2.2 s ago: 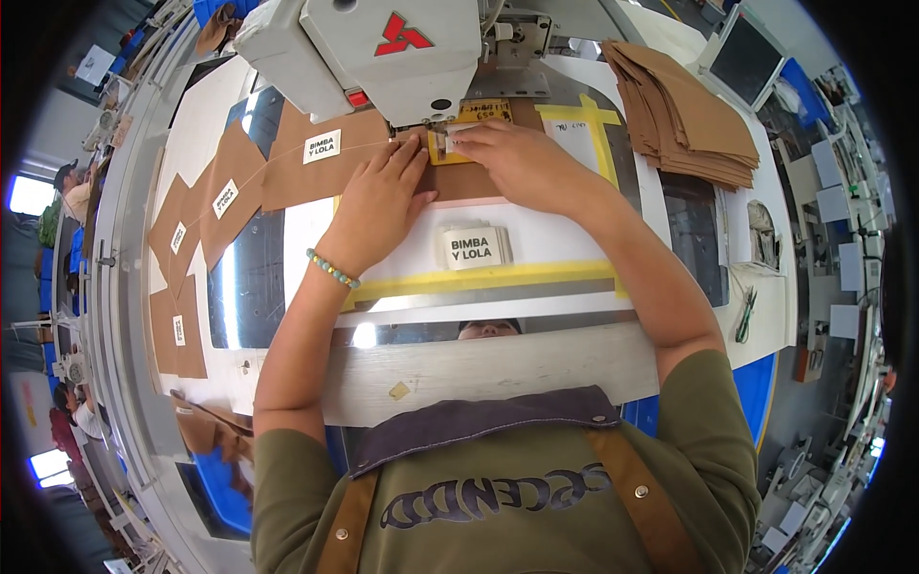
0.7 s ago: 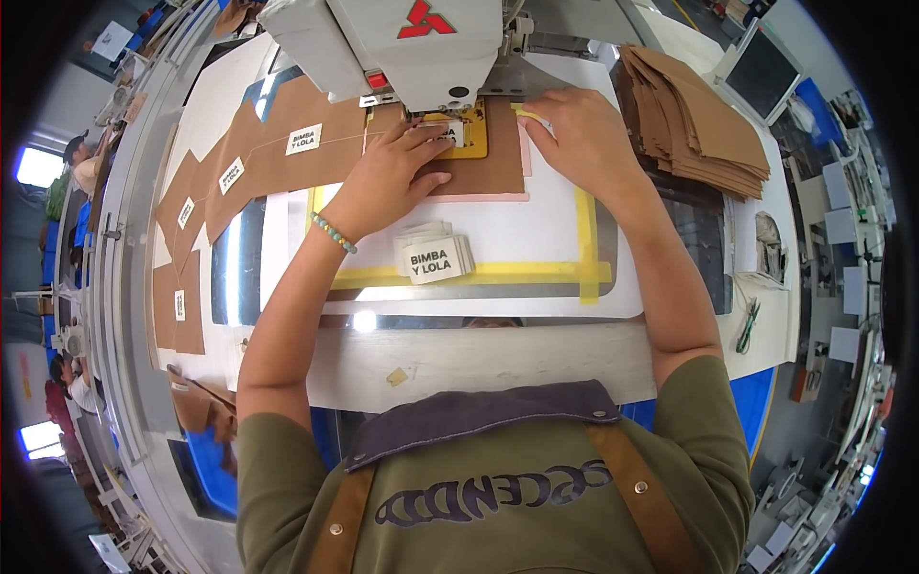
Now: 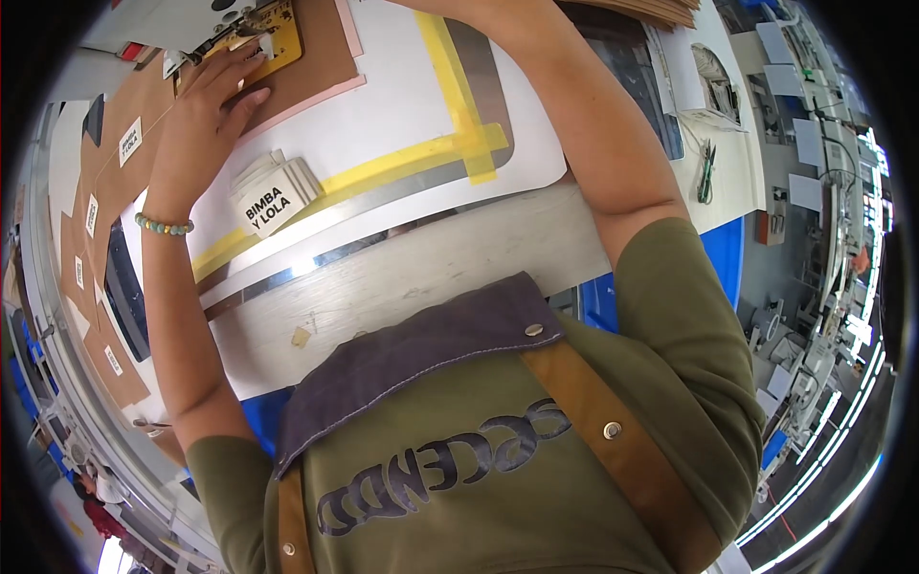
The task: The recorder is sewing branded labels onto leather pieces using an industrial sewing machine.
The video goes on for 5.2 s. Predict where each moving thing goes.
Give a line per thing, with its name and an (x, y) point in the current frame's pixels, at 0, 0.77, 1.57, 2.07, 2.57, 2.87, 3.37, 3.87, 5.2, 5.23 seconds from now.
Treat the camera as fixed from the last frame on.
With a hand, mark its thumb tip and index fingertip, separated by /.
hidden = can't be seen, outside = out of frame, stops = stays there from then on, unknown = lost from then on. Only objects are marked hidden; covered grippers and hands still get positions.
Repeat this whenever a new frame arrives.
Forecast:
brown leather piece: (266, 65) (254, 51) (284, 50) (257, 74) (265, 58) (264, 70) (160, 126) (161, 129) (117, 173) (117, 173)
brown leather piece: hidden hidden hidden hidden hidden hidden hidden outside (376, 5) (367, 8)
brown leather piece: (131, 142) (131, 142) (131, 142) (133, 140) (142, 125) (146, 128) (92, 197) (81, 211) (85, 286) (85, 286)
brown leather piece: (92, 215) (92, 215) (92, 215) (92, 215) (92, 215) (92, 215) (76, 276) (110, 382) stops
brown leather piece: (78, 270) (78, 270) (78, 270) (78, 270) (78, 270) (78, 270) (111, 363) (164, 447) stops
left hand: (254, 93)/(256, 57) (225, 99)/(219, 65) (242, 98)/(237, 75) (213, 152)/(212, 144) (204, 117)/(219, 112) (228, 136)/(238, 131) (124, 195)/(125, 189) (160, 183)/(144, 129) (299, 100)/(306, 76) (289, 105)/(296, 85)
right hand: outside outside (384, 86)/(376, 57) (350, 84)/(348, 81) (398, 53)/(398, 20) (377, 43)/(374, 40) outside outside (365, 92)/(350, 70) (365, 94)/(352, 68)

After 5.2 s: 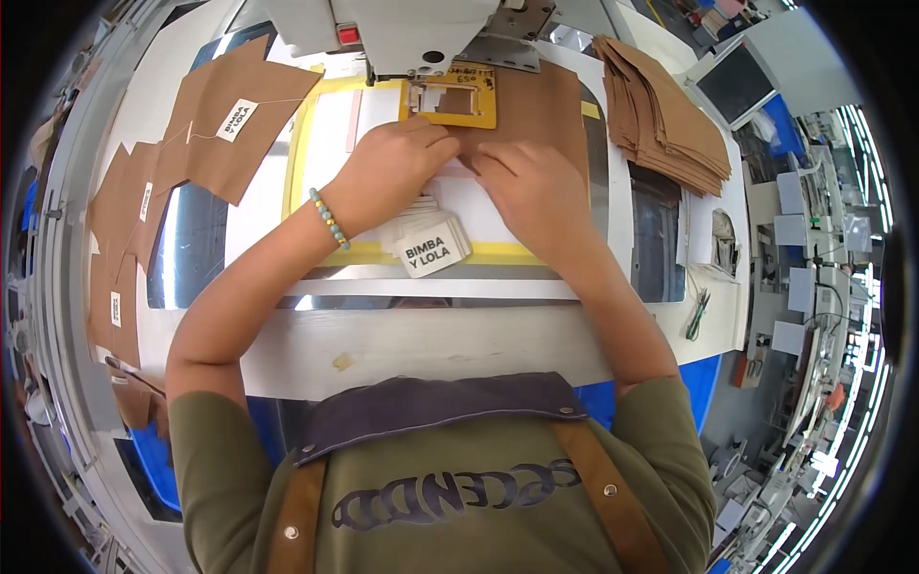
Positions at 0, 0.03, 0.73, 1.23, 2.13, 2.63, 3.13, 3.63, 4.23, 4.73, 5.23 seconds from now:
brown leather piece: (520, 122) (513, 121) (436, 123) stops
white BIMBA Y LOLA label: (428, 251) (428, 251) (428, 251) (428, 251) (428, 251) (428, 251) (426, 233) (418, 193) (443, 105) stops
left hand: (433, 166)/(448, 150) (423, 165)/(436, 152) (361, 199)/(374, 156) (359, 195)/(373, 158) (347, 192)/(367, 157) (352, 195)/(362, 167) (361, 196)/(365, 168) (407, 202)/(413, 175) (415, 150)/(429, 113) stops
right hand: (485, 186)/(482, 164) (485, 188)/(484, 163) (488, 188)/(502, 136) (506, 180)/(522, 138) (490, 217)/(503, 160) (490, 210)/(496, 167) (438, 264)/(438, 216) (435, 196)/(427, 169) (462, 93)/(454, 88) (482, 139)/(466, 113) (462, 136)/(442, 114)

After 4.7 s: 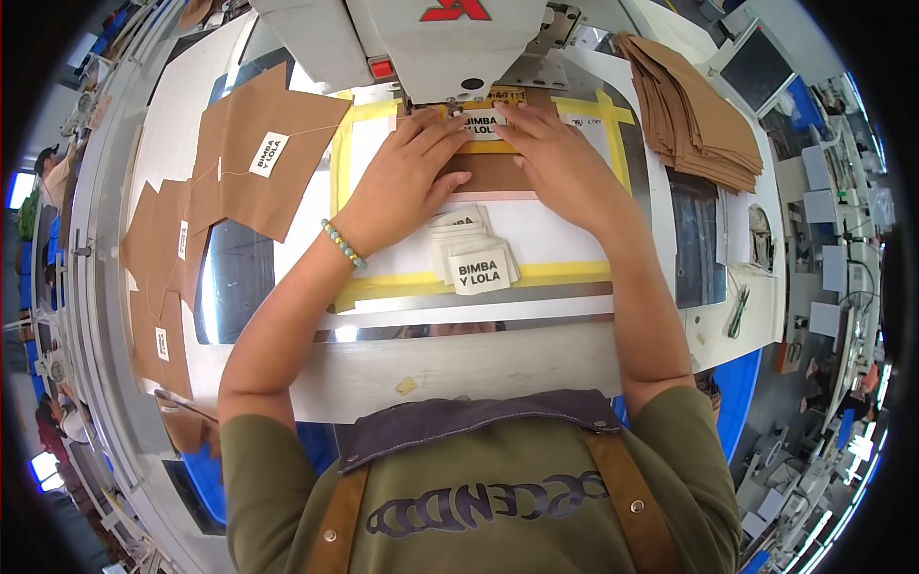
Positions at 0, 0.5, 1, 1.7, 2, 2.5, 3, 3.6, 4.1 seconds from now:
brown leather piece: (481, 151) (481, 151) (479, 150) (474, 144) (472, 133) (477, 130) (455, 142) (449, 148) (446, 141)
white BIMBA Y LOLA label: (481, 125) (477, 128) (477, 128) (478, 119) (479, 108) (483, 107) (451, 121) stops
left hand: (457, 177)/(465, 134) (456, 174)/(462, 133) (437, 176)/(439, 125) (436, 177)/(433, 130) (437, 173)/(429, 124) (441, 171)/(442, 118) (437, 175)/(443, 134) (438, 173)/(449, 139) (438, 161)/(451, 132)
right hand: (523, 158)/(504, 132) (504, 158)/(481, 136) (502, 165)/(470, 137) (502, 159)/(476, 131) (489, 149)/(471, 114) (522, 116)/(517, 104) (497, 142)/(496, 134) (488, 154)/(487, 140) (490, 163)/(495, 151)

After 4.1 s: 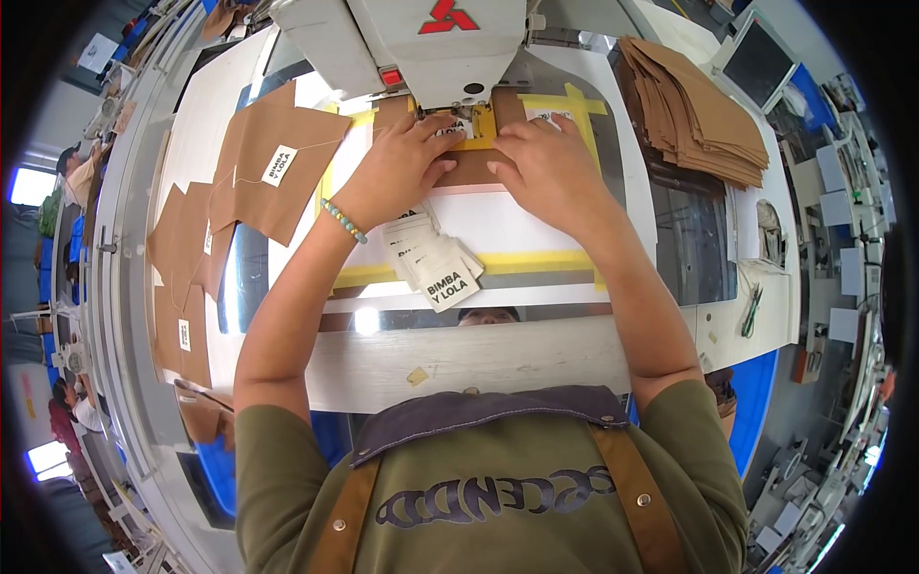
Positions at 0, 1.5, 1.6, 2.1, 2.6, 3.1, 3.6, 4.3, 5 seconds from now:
brown leather piece: (279, 166) (279, 166) (279, 166) (254, 145) (245, 140) stops
brown leather piece: (454, 143) (486, 140) (479, 135) (329, 150) (321, 143) stops
brown leather piece: hidden hidden hidden hidden (703, 116) (703, 116) (690, 92) (665, 96) (490, 148)
white BIMBA Y LOLA label: (454, 126) (486, 127) (480, 125) (322, 155) (320, 141) stops
white BIMBA Y LOLA label: (447, 287) (447, 287) (447, 287) (447, 287) (492, 298) (482, 262) (485, 290) stops
stack of white labels: (432, 260) (432, 260) (432, 260) (432, 260) (465, 265) (494, 252) (495, 266) stops
left hand: (448, 163)/(460, 136) (432, 165)/(439, 138) (427, 172)/(438, 154) (274, 200)/(280, 192) (445, 278)/(424, 193) (496, 291)/(514, 205) (443, 224)/(457, 183) (424, 191)/(433, 159) (410, 184)/(429, 163)
right hand: (496, 164)/(502, 153) (550, 187)/(554, 178) (551, 179)/(554, 173) (550, 195)/(556, 193) (506, 321)/(490, 260) (542, 254)/(531, 216) (708, 125)/(710, 120) (652, 134)/(640, 119) (555, 225)/(560, 177)

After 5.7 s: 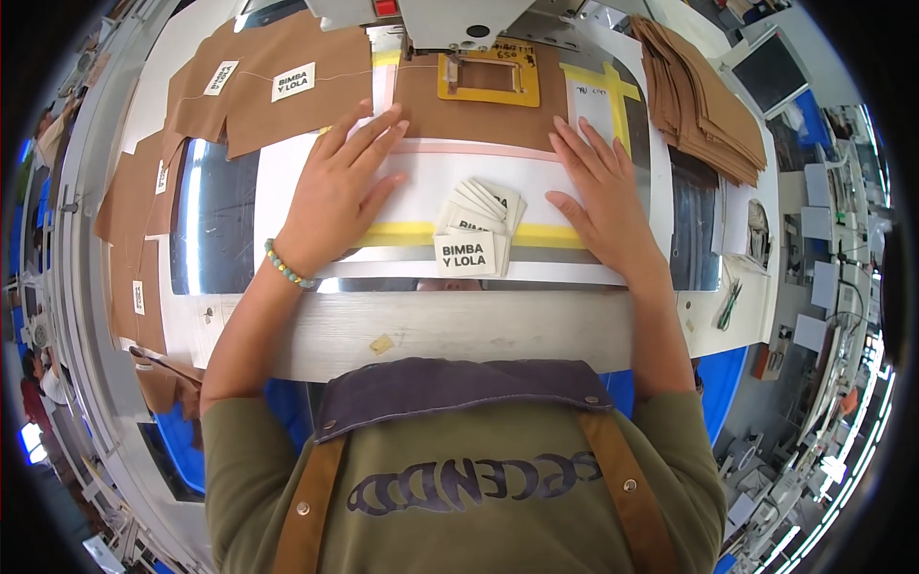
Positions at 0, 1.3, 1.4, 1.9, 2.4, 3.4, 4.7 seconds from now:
white BIMBA Y LOLA label: (464, 254) (464, 254) (464, 254) (474, 219) (473, 218) (485, 84) (480, 84)
stack of white labels: (477, 230) (477, 230) (477, 230) (481, 209) (471, 207) (480, 201) (480, 201)
left hand: (394, 177)/(401, 127) (394, 185)/(416, 143) (396, 188)/(417, 142) (451, 260)/(476, 173) (448, 241)/(466, 178) (458, 140)/(473, 93) (450, 164)/(463, 129)
right hand: (548, 195)/(560, 138) (559, 198)/(557, 148) (552, 204)/(555, 150) (499, 245)/(498, 177) (497, 220)/(492, 199) (498, 74)/(499, 71) (508, 114)/(479, 94)

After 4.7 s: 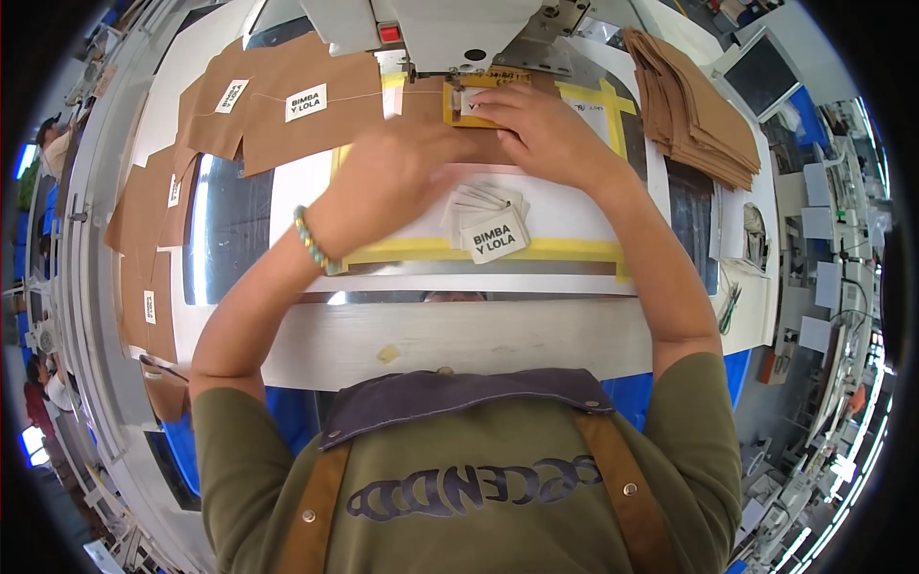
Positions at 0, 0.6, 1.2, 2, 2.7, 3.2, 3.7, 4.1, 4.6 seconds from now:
brown leather piece: (481, 123) (467, 100) (486, 103) (454, 116) (449, 110) (451, 99) (454, 95) (490, 113) (391, 114)
white BIMBA Y LOLA label: (480, 102) (479, 85) (483, 82) (450, 97) (447, 91) (447, 81) (452, 80) (487, 100) (393, 119)
left hand: (452, 179)/(464, 146) outside (405, 148)/(421, 105) (436, 131)/(456, 105) (438, 124)/(454, 99) (399, 121)/(403, 76) (378, 127)/(389, 88) (417, 122)/(423, 105) (327, 182)/(332, 164)
right hand: (506, 130)/(479, 112) (492, 112)/(482, 86) (620, 163)/(616, 142) (653, 158)/(648, 146) (654, 157)/(650, 145) (623, 156)/(619, 141) (524, 154)/(523, 123) (543, 172)/(555, 147) (560, 176)/(556, 166)

